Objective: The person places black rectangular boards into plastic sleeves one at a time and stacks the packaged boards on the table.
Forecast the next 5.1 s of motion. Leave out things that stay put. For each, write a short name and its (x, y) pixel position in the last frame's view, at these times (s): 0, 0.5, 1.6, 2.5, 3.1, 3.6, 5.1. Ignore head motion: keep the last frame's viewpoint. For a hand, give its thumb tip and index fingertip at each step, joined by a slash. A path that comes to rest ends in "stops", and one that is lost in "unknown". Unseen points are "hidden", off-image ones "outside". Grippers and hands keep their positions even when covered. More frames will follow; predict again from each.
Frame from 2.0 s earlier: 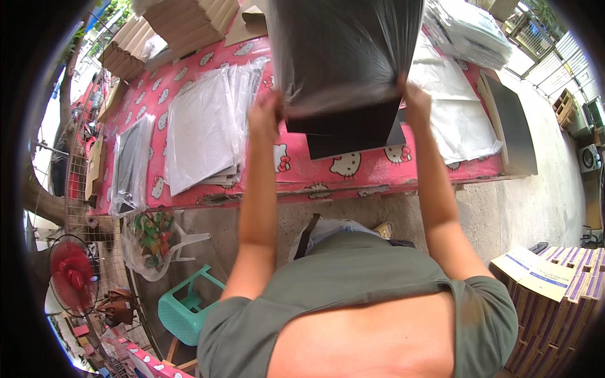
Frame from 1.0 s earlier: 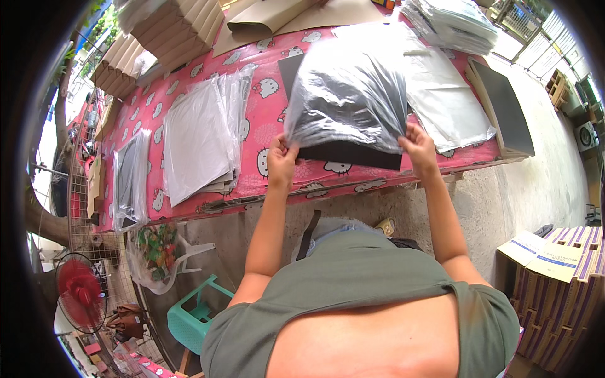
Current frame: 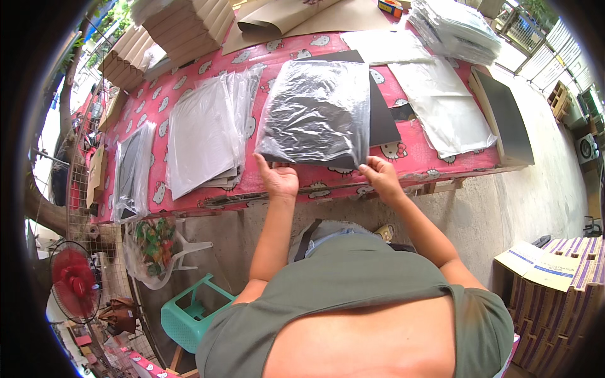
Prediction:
black board: (317, 113) (235, 108) (193, 143) stops
clear plastic sleeve: (317, 110) (245, 97) (197, 138) stops
clear plastic sleeve: hidden hidden hidden (490, 89) (481, 94) (459, 82) (464, 133)
left hand: (257, 153)/(271, 146) (208, 156)/(198, 168) (268, 127)/(256, 120) (443, 140)/(436, 123) (400, 60)/(399, 53) (390, 45)/(388, 44) (447, 92)/(446, 93)
right hand: (361, 167)/(358, 164) (407, 146)/(407, 141) (437, 130)/(446, 125) (510, 109)/(511, 109) (437, 91)/(437, 85) (402, 82)/(411, 70) (465, 92)/(471, 95)

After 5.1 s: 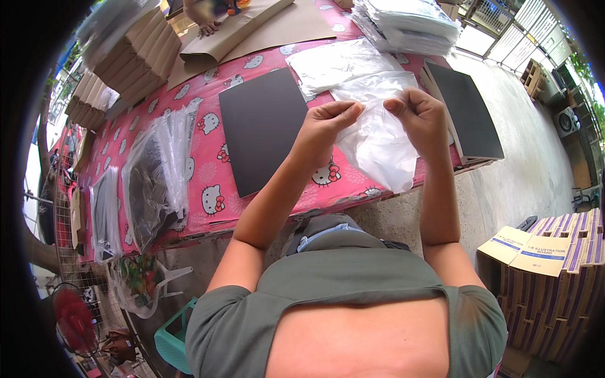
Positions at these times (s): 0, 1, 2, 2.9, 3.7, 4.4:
clear plastic sleeve: (376, 142) (179, 172) (305, 202) (299, 212) (323, 219) (300, 212)
clear plastic sleeve: (388, 156) (468, 186) (343, 235) (358, 203) (403, 245) (391, 227)
left hand: (361, 110)/(364, 109) (140, 170)/(143, 168) (270, 169)/(273, 171) (260, 172)/(266, 164) (249, 203)/(265, 202) (239, 190)/(256, 179)
right hand: (385, 105)/(396, 105) (523, 214)/(525, 212) (327, 181)/(335, 180) (324, 185)/(337, 188) (387, 215)/(370, 211) (386, 199)/(375, 197)

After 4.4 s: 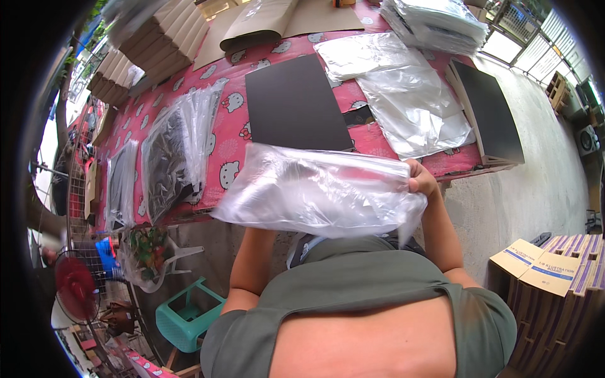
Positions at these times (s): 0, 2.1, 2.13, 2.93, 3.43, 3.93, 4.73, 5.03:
black board with white back: (295, 106) (285, 64) (288, 66) (312, 154) (288, 162) (272, 155) (160, 168) (168, 170)
clear plastic sleeve: (317, 191) (284, 59) (288, 61) (312, 154) (288, 158) (272, 151) (162, 162) (168, 164)
clear plastic sleeve: (408, 215) (401, 90) (402, 82) (359, 194) (337, 209) (319, 208) (186, 190) (184, 208)
left hand: (257, 164)/(276, 155) (176, 58)/(180, 42) (183, 62)/(187, 48) (265, 198)/(265, 199) (254, 217)/(251, 213) (249, 234)/(270, 231) (165, 193)/(171, 191) (175, 201)/(166, 205)
right hand: (405, 185)/(395, 183) (409, 0)/outside (396, 2)/outside (365, 170)/(363, 165) (358, 208)/(353, 202) (336, 196)/(337, 195) (309, 196)/(308, 194) (310, 190)/(310, 182)

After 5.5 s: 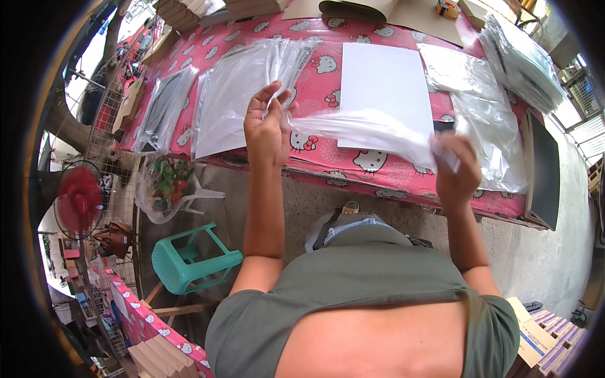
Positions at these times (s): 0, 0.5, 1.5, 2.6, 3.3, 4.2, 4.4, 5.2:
clear plastic sleeve: (364, 128) (353, 162) (330, 216) (338, 203) (330, 195) (352, 167) (357, 172) (438, 182)
left hand: (282, 101)/(280, 85) (338, 149)/(331, 119) (303, 226)/(286, 212) (291, 207)/(290, 199) (307, 191)/(311, 183) (293, 146)/(303, 147) (307, 143)/(315, 148) (383, 180)/(381, 169)
right hand: (422, 156)/(424, 144) (342, 165)/(347, 150) (319, 193)/(320, 188) (326, 168)/(328, 165) (334, 176)/(312, 160) (361, 119)/(360, 111) (371, 137)/(351, 119) (380, 168)/(387, 162)

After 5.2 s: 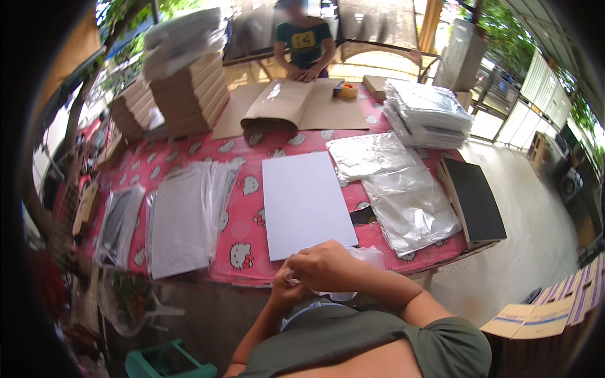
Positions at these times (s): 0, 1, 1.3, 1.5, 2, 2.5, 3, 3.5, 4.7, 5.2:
black board with white back: (305, 203) (305, 203) (305, 203) (305, 203) (305, 203) (305, 203) (303, 210) (310, 253) (295, 218) (299, 246)
clear plastic sleeve: (354, 267) (404, 262) (364, 268) (390, 267) (344, 283) (345, 268) (319, 244) (339, 281) (290, 207) (298, 244)
left hand: (309, 280)/(305, 272) (333, 283)/(340, 281) (257, 252)/(297, 215) (328, 291)/(337, 281) (287, 276)/(295, 278) (279, 279)/(291, 276) (272, 246)/(272, 250) (264, 287)/(265, 268) (257, 238)/(255, 237) (255, 295)/(259, 293)
right hand: (297, 274)/(302, 268) (444, 234)/(432, 241) (406, 271)/(397, 270) (421, 238)/(413, 241) (388, 257)/(385, 261) (388, 233)/(383, 236) (358, 236)/(360, 235) (403, 239)/(400, 222) (347, 225)/(348, 231) (367, 287)/(370, 299)

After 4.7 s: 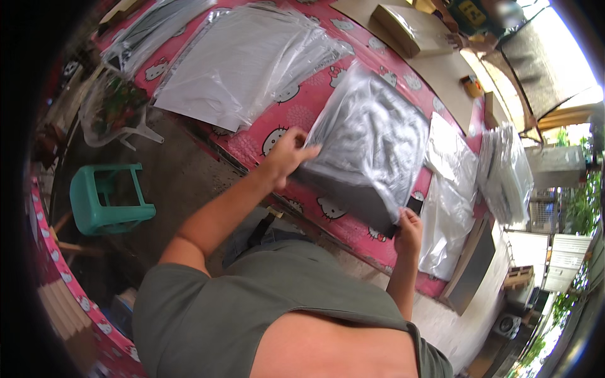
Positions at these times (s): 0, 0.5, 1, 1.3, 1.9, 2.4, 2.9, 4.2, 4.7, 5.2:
black board with white back: (364, 156) (350, 188) (357, 197) (283, 69) (221, 63) (229, 63) stops
clear plastic sleeve: (369, 142) (352, 186) (357, 196) (283, 71) (223, 65) (230, 66) stops
clear plastic sleeve: hidden hidden hidden hidden hidden hidden (444, 231) (429, 214) (374, 205) (352, 212)
clear plastic sleeve: hidden hidden hidden hidden hidden hidden hidden (456, 229) (485, 230) hidden
left hand: (317, 146)/(314, 141) (266, 204)/(271, 202) (291, 193)/(286, 183) (191, 87)/(182, 81) (170, 96)/(171, 85) unknown
right hand: (399, 205)/(395, 211) (367, 271)/(359, 280) (364, 271)/(363, 262) (317, 166)/(317, 161) (235, 138)/(246, 117) (295, 176)/(330, 155) (417, 262)/(429, 257) (471, 236)/(474, 231) (441, 257)/(445, 252) (368, 207)/(372, 205)

